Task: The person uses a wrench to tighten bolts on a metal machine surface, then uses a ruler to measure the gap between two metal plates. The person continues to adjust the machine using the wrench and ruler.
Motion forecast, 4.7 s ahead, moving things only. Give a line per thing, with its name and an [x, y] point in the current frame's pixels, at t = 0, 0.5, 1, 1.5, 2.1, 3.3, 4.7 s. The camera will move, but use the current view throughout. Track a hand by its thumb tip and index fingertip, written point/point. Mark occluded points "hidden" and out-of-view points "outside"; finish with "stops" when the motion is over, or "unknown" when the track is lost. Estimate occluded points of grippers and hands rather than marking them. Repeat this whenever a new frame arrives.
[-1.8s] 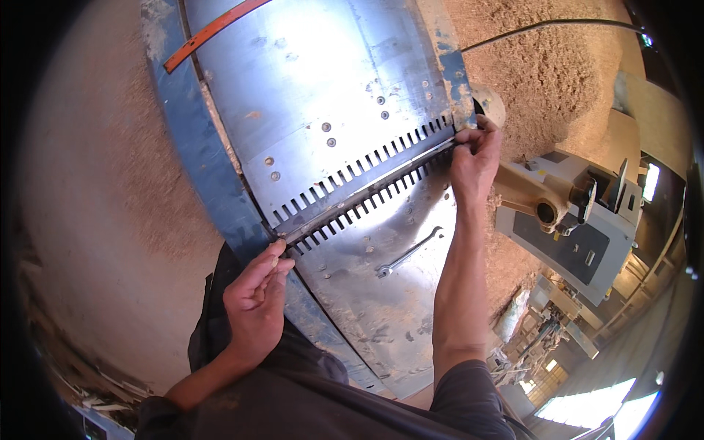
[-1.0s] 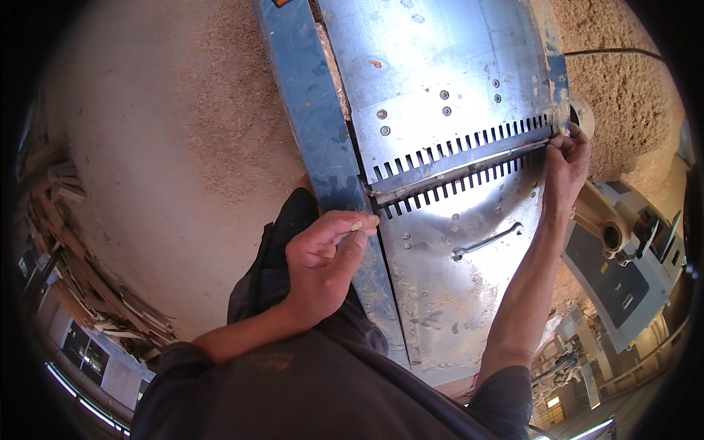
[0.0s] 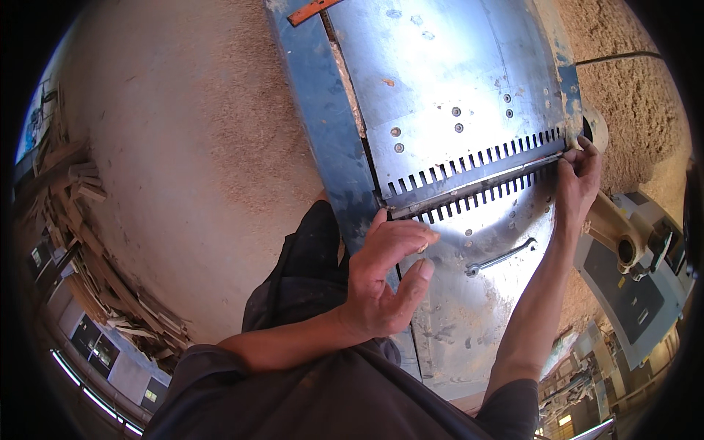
left hand: [423, 268]/[427, 247] [396, 252]/[405, 238] [383, 232]/[392, 223] [378, 233]/[385, 227] [372, 232]/[383, 227] [384, 236]/[389, 229] [381, 231]/[391, 234]

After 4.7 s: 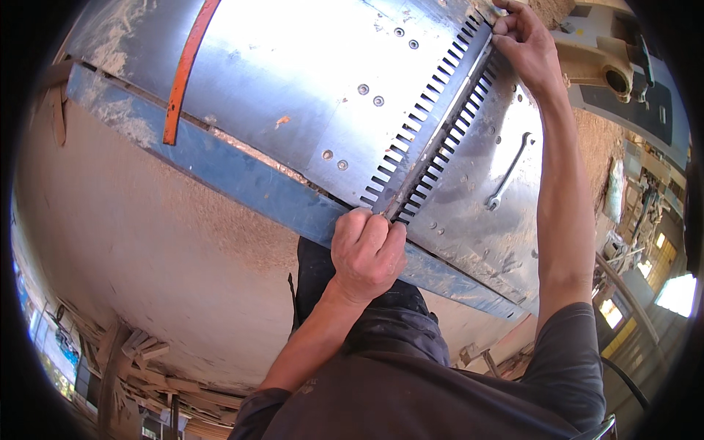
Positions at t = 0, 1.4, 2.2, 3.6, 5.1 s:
left hand: [388, 233]/[397, 232] [375, 234]/[389, 233] [372, 234]/[389, 234] [376, 232]/[391, 228] [376, 230]/[393, 223]
right hand: [498, 39]/[495, 5] [495, 44]/[491, 12] [537, 81]/[544, 57] [500, 46]/[495, 11] [500, 44]/[496, 5]

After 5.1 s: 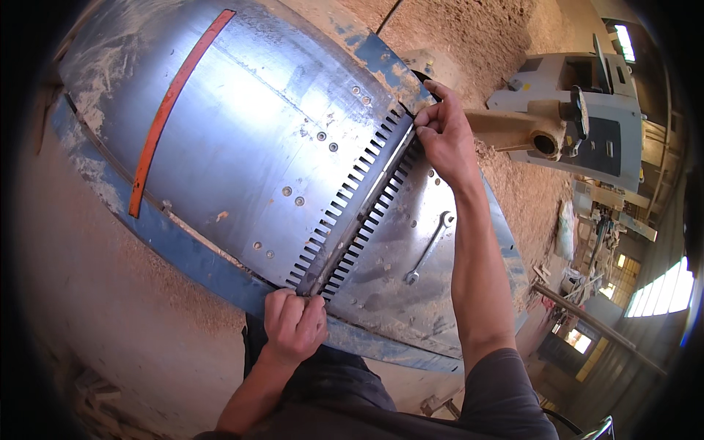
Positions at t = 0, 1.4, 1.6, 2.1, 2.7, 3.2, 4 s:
left hand: [304, 303]/[317, 299] [329, 320]/[312, 298] [329, 319]/[312, 298] [310, 305]/[305, 294] [307, 301]/[303, 294] [298, 298]/[303, 289] [304, 303]/[312, 300]

